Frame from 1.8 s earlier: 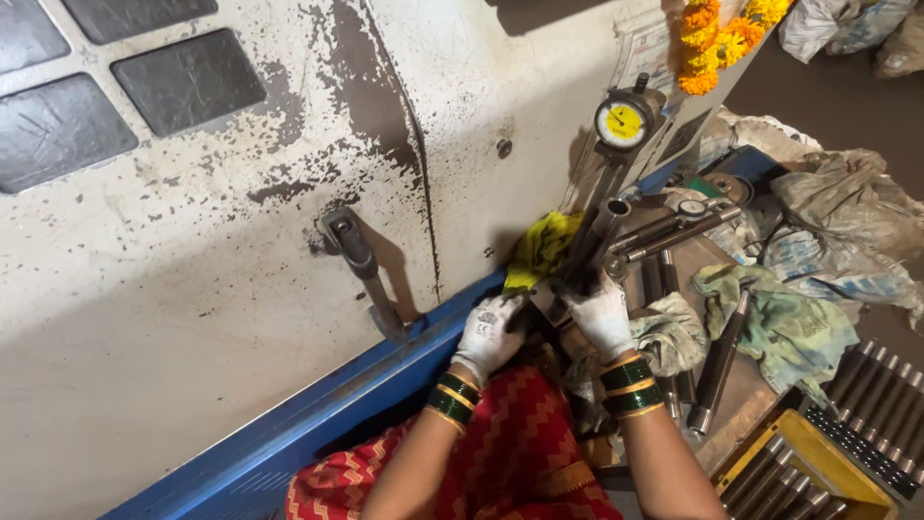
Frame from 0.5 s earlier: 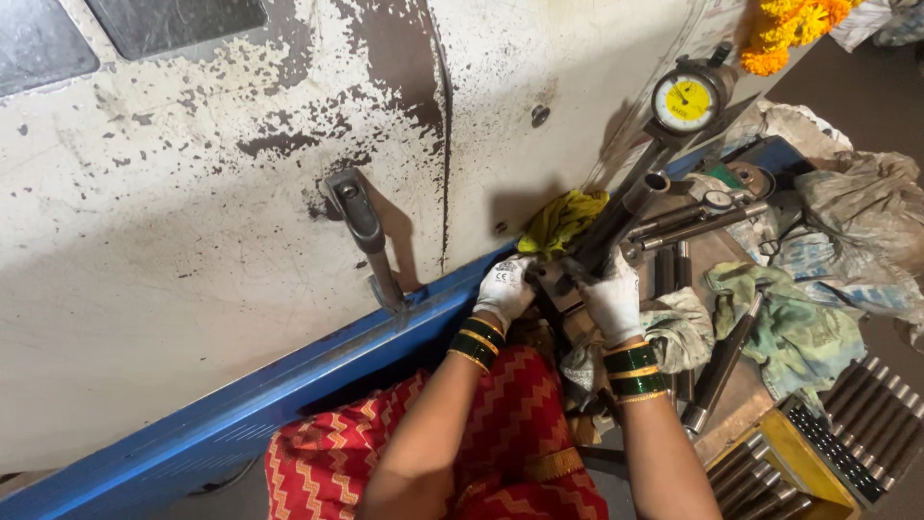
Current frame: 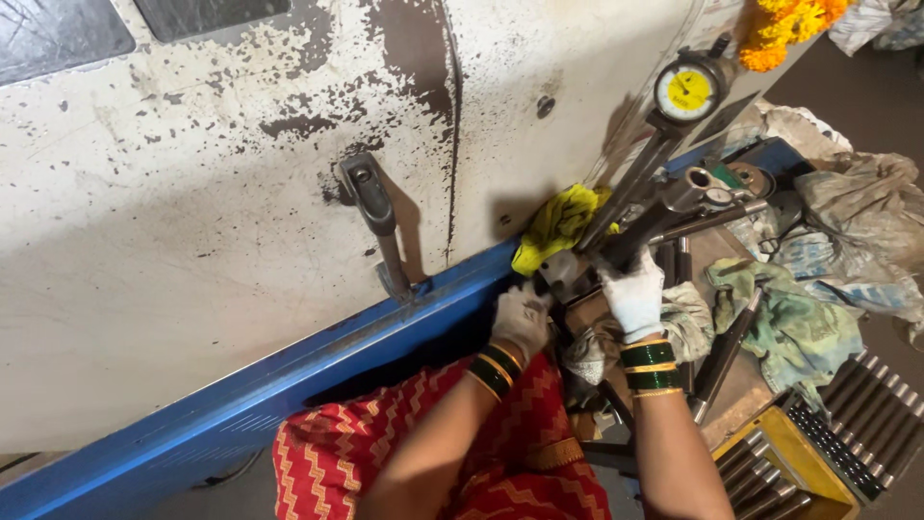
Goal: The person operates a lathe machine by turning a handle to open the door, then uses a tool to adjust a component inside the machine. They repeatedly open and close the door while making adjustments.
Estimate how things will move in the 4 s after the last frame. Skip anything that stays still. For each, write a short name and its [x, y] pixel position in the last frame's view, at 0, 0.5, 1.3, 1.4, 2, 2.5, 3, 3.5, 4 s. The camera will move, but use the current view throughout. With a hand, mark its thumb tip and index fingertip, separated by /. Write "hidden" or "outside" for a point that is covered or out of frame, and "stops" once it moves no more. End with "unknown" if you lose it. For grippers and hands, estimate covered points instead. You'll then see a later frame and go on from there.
dark steel tube with shiny ends: [650, 224] [614, 222] [617, 218] [617, 217] [618, 211] [619, 210] [618, 208] [617, 207] [648, 255]
yellow cloth: [560, 227] [560, 227] [560, 227] [560, 227] [560, 227] [560, 227] [560, 227] [560, 227] [584, 211]
left hand: [541, 318]/[542, 309] [566, 301]/[553, 271] [575, 287]/[561, 265] [576, 284]/[561, 264] [572, 277]/[563, 259] [574, 281]/[562, 254] [573, 274]/[563, 254] [572, 273]/[562, 255] [553, 248]/[565, 226]
right hand: [596, 261]/[615, 237] [567, 258]/[587, 237] [567, 254]/[588, 238] [566, 251]/[588, 235] [565, 242]/[588, 223] [566, 240]/[589, 225] [566, 239]/[590, 220] [567, 241]/[591, 220] [596, 276]/[618, 258]

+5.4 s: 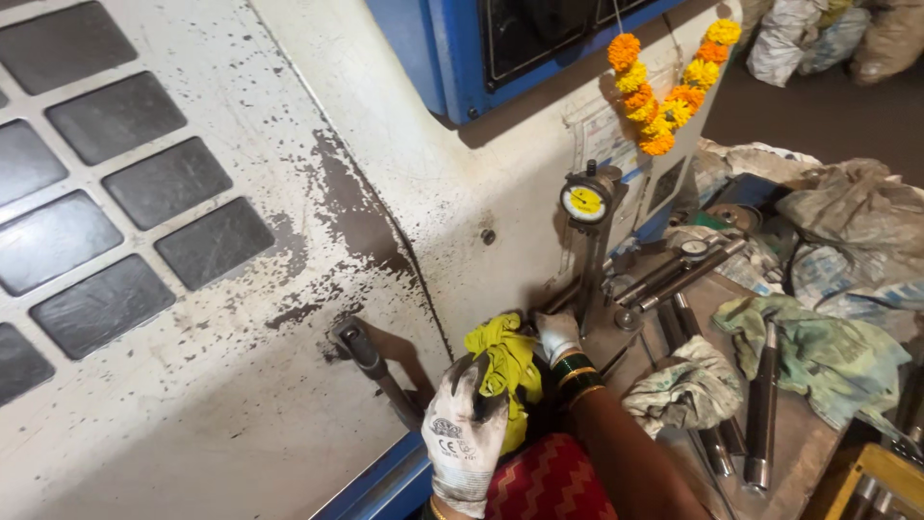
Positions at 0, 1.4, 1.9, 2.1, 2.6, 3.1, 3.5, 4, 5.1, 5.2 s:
dark steel tube with shiny ends: [560, 299] [603, 271] hidden hidden hidden hidden hidden hidden hidden hidden
dark steel tube with shiny ends: [764, 402] [760, 401] [785, 400] [793, 370] [669, 323] [608, 309] [612, 307] [694, 328] [850, 380] [856, 382]
yellow cloth: [504, 361] [559, 311] [550, 314] stops
crumpled grey-white rag: [684, 389] [684, 389] [684, 389] [684, 389] [684, 389] [684, 389] [684, 389] [684, 389] [662, 405] [656, 401]
left hand: [501, 393]/[478, 357] [562, 345]/[556, 302] [524, 404]/[510, 370] [550, 417]/[541, 392] [575, 424]/[570, 390] [560, 365]/[561, 342] [578, 390]/[567, 353] [563, 377]/[575, 371] [665, 399]/[674, 363] [669, 400]/[681, 367]
right hand: [527, 306]/[540, 309] [745, 397]/[776, 397] [768, 399]/[762, 382] [778, 385]/[772, 367] [643, 345]/[656, 317] [595, 342]/[605, 307] [597, 350]/[605, 316] [662, 353]/[667, 332] [866, 375]/[871, 370] [867, 377]/[852, 365]

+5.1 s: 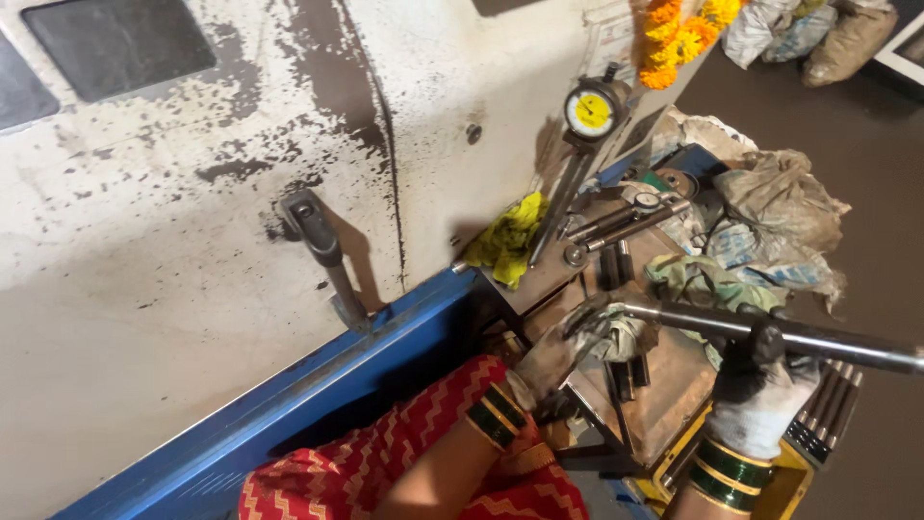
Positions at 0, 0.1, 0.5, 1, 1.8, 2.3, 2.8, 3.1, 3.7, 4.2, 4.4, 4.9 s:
dark steel tube with shiny ends: [762, 334] [764, 336] [739, 341] [615, 306] [685, 321] [636, 273] [568, 249] [565, 240] [564, 243] [564, 231] stops
crumpled grey-white rag: [609, 335] [606, 331] [588, 338] [569, 348] [575, 342] [579, 309] stops
left hand: [598, 333]/[611, 303] [600, 334]/[616, 307] [567, 364]/[563, 354] [562, 374]/[566, 349] [561, 375]/[565, 347] [520, 341]/[519, 303] [505, 321]/[508, 280] [522, 318]/[511, 280] [531, 314]/[521, 284] [531, 309]/[521, 285] stops
right hand: [774, 332]/[778, 328] [772, 334]/[762, 322] [707, 327]/[713, 319] [586, 326]/[597, 307] [643, 304]/[666, 301] [586, 286]/[611, 266] [537, 279]/[555, 248] [535, 279]/[554, 243] [525, 293]/[540, 264] [522, 283]/[543, 256] stops

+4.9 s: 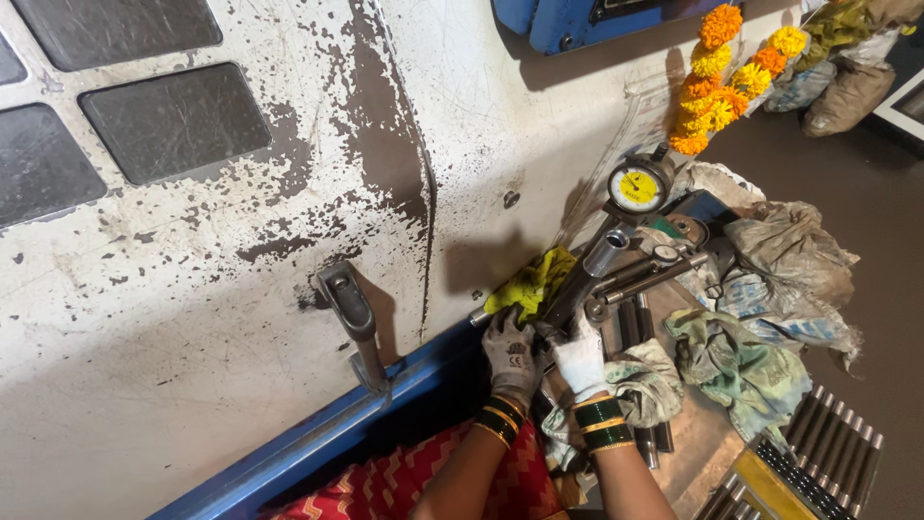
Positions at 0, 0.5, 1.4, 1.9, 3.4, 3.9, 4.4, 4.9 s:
dark steel tube with shiny ends: [582, 280] [583, 276] [580, 274] [588, 325] [686, 386] [691, 398] stops
crumpled grey-white rag: [642, 383] [642, 383] [642, 383] [642, 383] [642, 383] [674, 430] [622, 412] outside
left hand: [542, 353]/[533, 328] [540, 346]/[532, 325] [548, 353]/[528, 320] [538, 386]/[527, 354] [548, 450]/[543, 419] [516, 463]/[510, 431] [512, 459]/[510, 427] [527, 472]/[530, 451]
right hand: [540, 327]/[561, 301] [538, 323]/[562, 296] [536, 319]/[556, 297] [541, 353]/[554, 337] [659, 388]/[688, 371] [625, 359]/[645, 346] [556, 399]/[562, 363] [637, 478]/[631, 459]

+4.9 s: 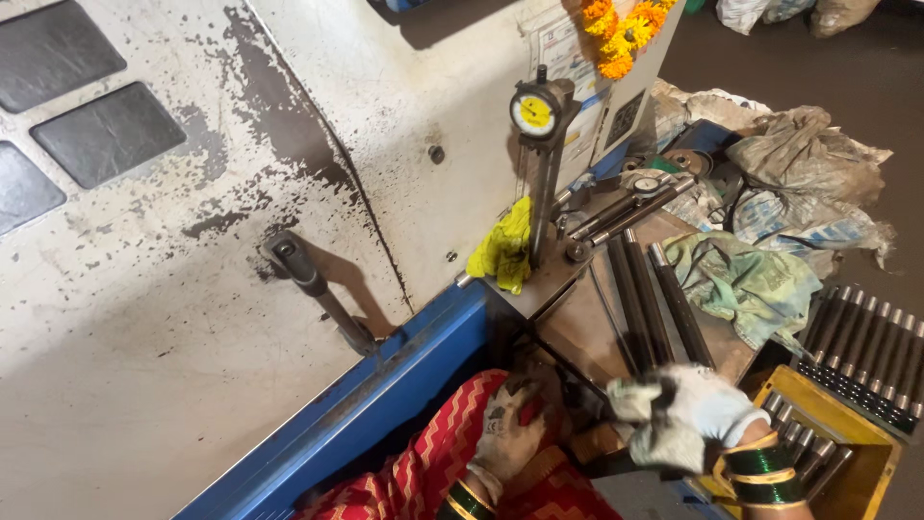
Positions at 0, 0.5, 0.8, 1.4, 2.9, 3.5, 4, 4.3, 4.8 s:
crumpled grey-white rag: [657, 422] [599, 304] [580, 319] [573, 317] [593, 331] stops
left hand: [543, 417]/[542, 397] [544, 416]/[540, 389] [540, 418]/[533, 389] [534, 417]/[523, 386] [384, 359]/[323, 350] [368, 299]/[358, 289] [371, 292]/[363, 286] [373, 289]/[367, 287] [377, 291]/[363, 279]
right hand: [655, 406]/[648, 391] [569, 322]/[577, 301] [563, 351]/[553, 331] [546, 349]/[546, 325] [536, 304]/[529, 288] [490, 305]/[479, 288] [492, 322]/[484, 302] [465, 330]/[456, 311] [324, 266]/[319, 265]

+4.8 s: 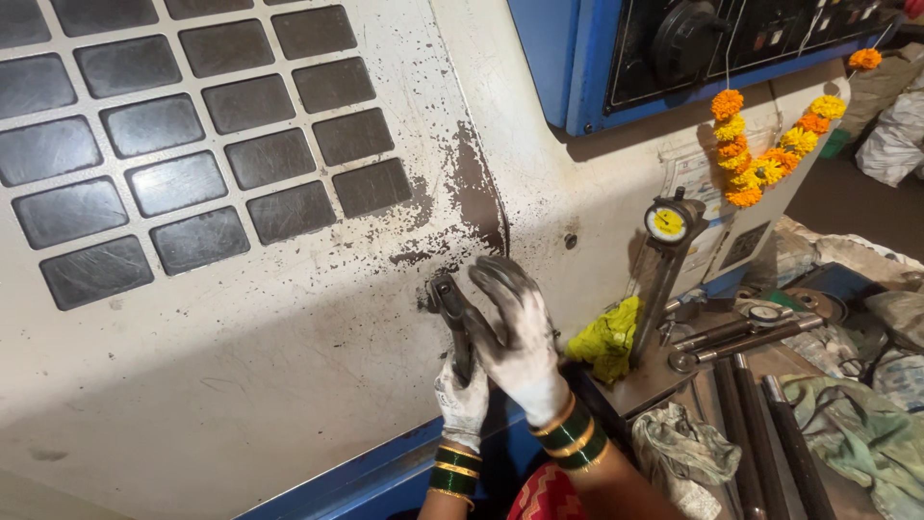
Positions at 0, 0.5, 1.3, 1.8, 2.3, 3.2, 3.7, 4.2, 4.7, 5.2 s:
right hand: [469, 313]/[469, 310] [422, 306]/[418, 291] [560, 250]/[579, 237] [564, 243]/[576, 236] stops

